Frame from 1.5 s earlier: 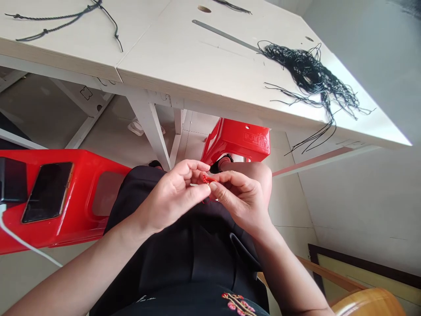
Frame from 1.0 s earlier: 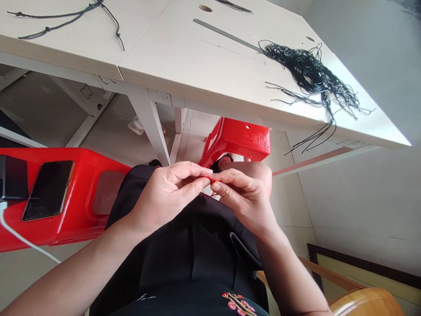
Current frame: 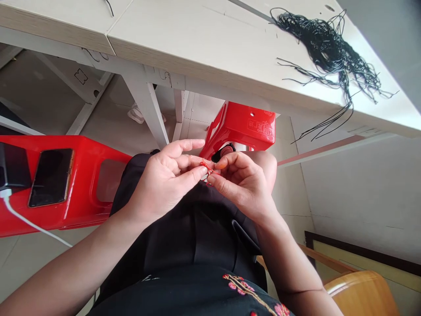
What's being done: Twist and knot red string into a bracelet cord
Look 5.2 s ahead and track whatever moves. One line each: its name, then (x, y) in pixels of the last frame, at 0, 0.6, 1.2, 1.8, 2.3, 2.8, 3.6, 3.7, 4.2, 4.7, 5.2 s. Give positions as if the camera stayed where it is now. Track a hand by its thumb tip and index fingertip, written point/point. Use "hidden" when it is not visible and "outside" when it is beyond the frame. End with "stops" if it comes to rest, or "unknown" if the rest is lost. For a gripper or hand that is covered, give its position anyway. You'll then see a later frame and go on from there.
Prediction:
red string cord: (207, 169) (212, 173) (211, 174) (211, 173) (209, 177) (215, 171) (212, 175) (212, 176) (212, 179) (214, 175) (215, 174)
left hand: (207, 168)/(205, 144) (205, 178)/(212, 177) (207, 176)/(209, 176) (208, 177)/(210, 175) (199, 181)/(202, 185) (215, 179)/(215, 180) (208, 178)/(212, 185) (209, 179)/(216, 184) (206, 181)/(207, 191) (206, 178)/(209, 186) (211, 178)/(215, 180)
right hand: (207, 179)/(219, 171) (220, 175)/(219, 169) (218, 176)/(215, 168) (214, 175)/(211, 177) (216, 176)/(214, 179) (219, 168)/(219, 173) (215, 175)/(216, 174) (214, 174)/(215, 177) (217, 175)/(215, 183) (218, 176)/(221, 178) (218, 171)/(221, 180)

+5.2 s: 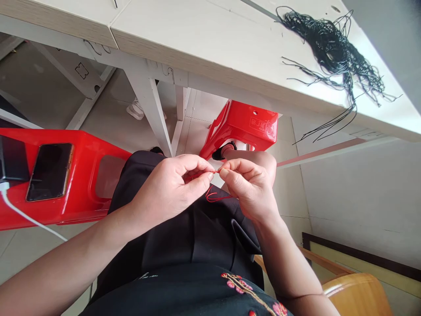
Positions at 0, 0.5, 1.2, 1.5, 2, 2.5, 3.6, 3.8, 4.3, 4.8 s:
red string cord: (216, 172) (216, 170) (214, 159) (208, 148) (226, 5) (224, 15) outside (240, 80) (223, 138) (229, 134)
left hand: (212, 176)/(216, 178) (214, 174)/(220, 172) (192, 163)/(195, 165) (171, 150)/(171, 151) unknown
right hand: (219, 169)/(222, 178) (221, 167)/(221, 183) (238, 156)/(235, 168) unknown

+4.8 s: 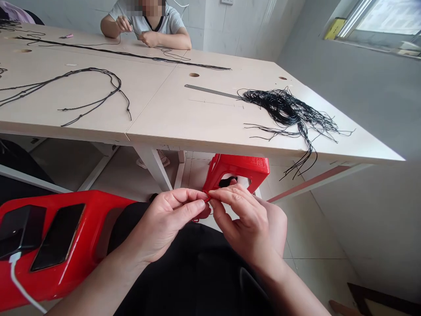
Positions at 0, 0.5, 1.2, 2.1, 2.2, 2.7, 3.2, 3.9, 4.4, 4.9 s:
left hand: (210, 202)/(210, 199) (204, 198)/(208, 200) (213, 198)/(215, 199) (210, 200)/(213, 206) (212, 202)/(215, 207) (209, 202)/(210, 207) (206, 205)/(212, 204) (203, 209)/(202, 218) (199, 205)/(199, 214) (204, 207)/(203, 216)
right hand: (216, 199)/(208, 200) (214, 199)/(208, 198) (217, 196)/(214, 199) (215, 199)/(211, 203) (216, 199)/(213, 205) (215, 199)/(211, 207) (215, 203)/(215, 213) (210, 209)/(210, 220) (211, 205)/(209, 212) (205, 208)/(209, 220)

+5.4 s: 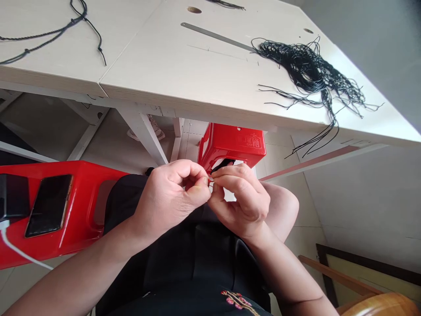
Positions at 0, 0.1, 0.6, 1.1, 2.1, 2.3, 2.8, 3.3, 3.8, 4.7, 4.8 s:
red string cord: (210, 180) (211, 180) (213, 183) (210, 182) (209, 180) (208, 177) (208, 180) (213, 172) (212, 182) (215, 188) (213, 186)
left hand: (203, 182)/(204, 189) (202, 180)/(203, 189) (208, 184)/(208, 194) (207, 179)/(205, 188) (208, 181)/(209, 169) (208, 181)/(208, 179) (204, 190)/(203, 194) (212, 178)/(213, 182) (208, 192)/(207, 198) (220, 200)/(220, 196) (219, 196)/(218, 193)
right hand: (216, 178)/(214, 190) (219, 178)/(215, 187) (212, 185)/(212, 198) (220, 185)/(215, 178) (210, 180)/(214, 188) (210, 176)/(212, 183) (214, 176)/(213, 187) (217, 168)/(216, 174) (220, 176)/(219, 184) (226, 173)/(229, 170) (220, 183)/(223, 176)

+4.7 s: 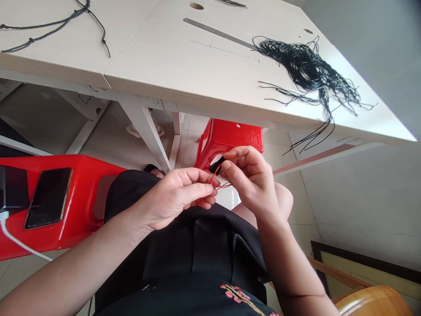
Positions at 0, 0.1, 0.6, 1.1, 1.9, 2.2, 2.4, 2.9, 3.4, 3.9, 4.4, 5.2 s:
red string cord: (215, 178) (213, 175) (213, 175) (209, 181) (203, 152) (201, 117) (206, 60) (208, 41) (210, 47) (209, 48) (209, 43) (202, 154)
left hand: (219, 190)/(219, 185) (219, 186)/(218, 183) (217, 180)/(216, 186) (206, 186)/(202, 194) (192, 148)/(191, 153) (169, 104)/(166, 115) (162, 55)/(156, 62) (179, 36)/(173, 31) (177, 44)/(176, 39) (178, 44)/(176, 41) (174, 43)/(174, 40) (201, 159)/(210, 152)
right hand: (226, 164)/(228, 162) (220, 173)/(223, 166) (221, 182)/(213, 180) (212, 186)/(205, 173) (220, 151)/(219, 161) (237, 120)/(237, 133) (255, 68)/(257, 82) (243, 58)/(245, 65) (248, 59)/(246, 65) (248, 60)/(246, 65) (247, 55)/(248, 59) (210, 139)/(216, 160)

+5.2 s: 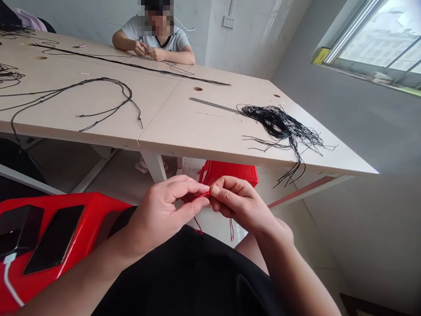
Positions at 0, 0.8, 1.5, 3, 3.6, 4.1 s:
red string cord: (206, 195) (216, 202) (216, 198) (214, 200) stops
left hand: (205, 199)/(211, 193) (211, 206)/(213, 207) (207, 198)/(208, 202) (210, 202)/(213, 199) (210, 198)/(209, 191) (209, 201)/(211, 192)
right hand: (211, 186)/(216, 199) (222, 197)/(225, 209) (225, 193)/(226, 204) (217, 197)/(219, 209) stops

